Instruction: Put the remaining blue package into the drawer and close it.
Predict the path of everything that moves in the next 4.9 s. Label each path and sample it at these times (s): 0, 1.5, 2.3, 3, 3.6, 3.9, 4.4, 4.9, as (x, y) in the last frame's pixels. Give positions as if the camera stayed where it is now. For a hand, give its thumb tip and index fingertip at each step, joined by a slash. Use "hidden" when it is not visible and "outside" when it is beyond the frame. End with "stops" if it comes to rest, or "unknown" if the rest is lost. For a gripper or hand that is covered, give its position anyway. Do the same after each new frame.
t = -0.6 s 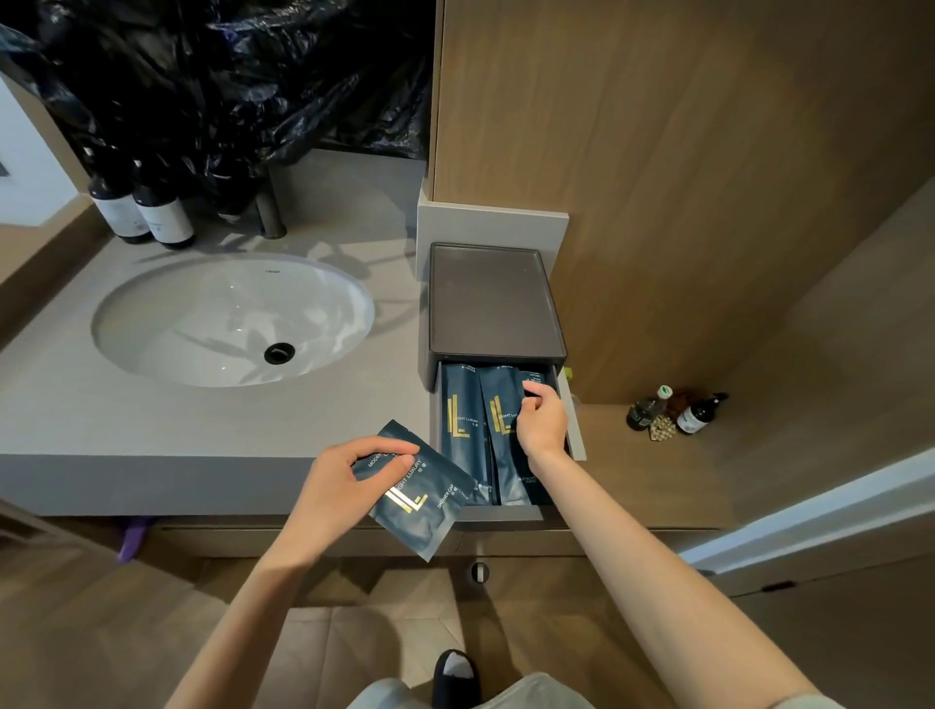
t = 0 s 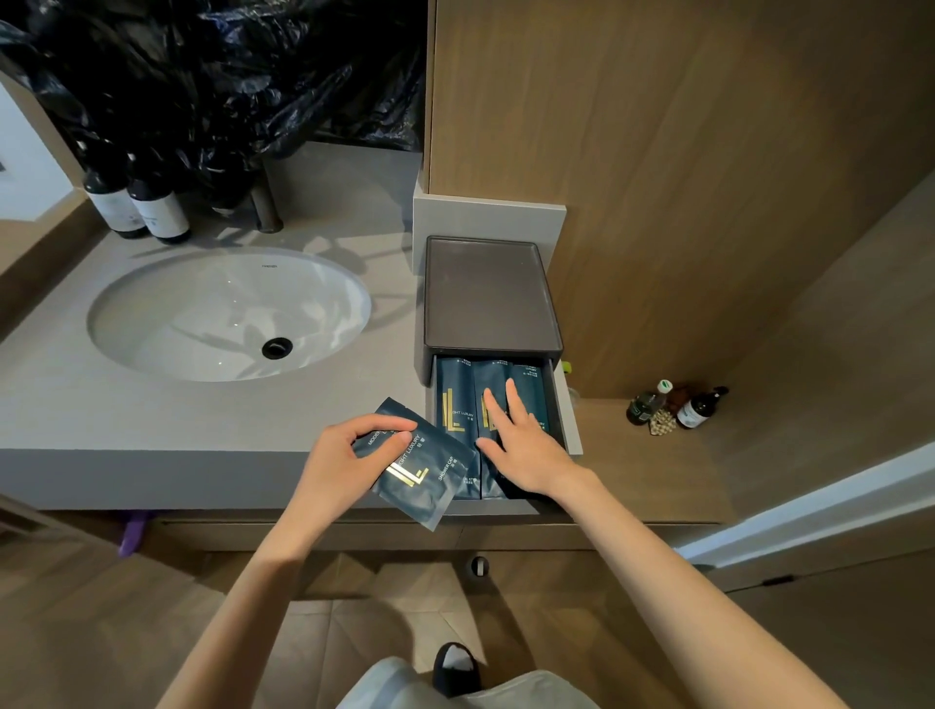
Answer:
small blue package: (418, 465) (526, 450) (541, 462) (536, 450) (536, 450) (536, 450) hidden hidden
gray organizer drawer: (494, 434) (494, 434) (494, 434) (494, 434) (493, 418) (491, 403) (484, 377) (485, 369)
left hand: (409, 436)/(418, 425) (505, 427)/(488, 391) (512, 479)/(509, 415) (479, 533)/(474, 491) (471, 477)/(472, 457) (467, 437)/(469, 412) (443, 374)/(449, 326) (437, 352)/(444, 331)
right hand: (478, 436)/(484, 388) (582, 442)/(576, 429) (569, 474)/(567, 437) (535, 515)/(525, 477) (541, 479)/(533, 464) (532, 441)/(525, 421) (532, 378)/(524, 333) (538, 351)/(524, 326)

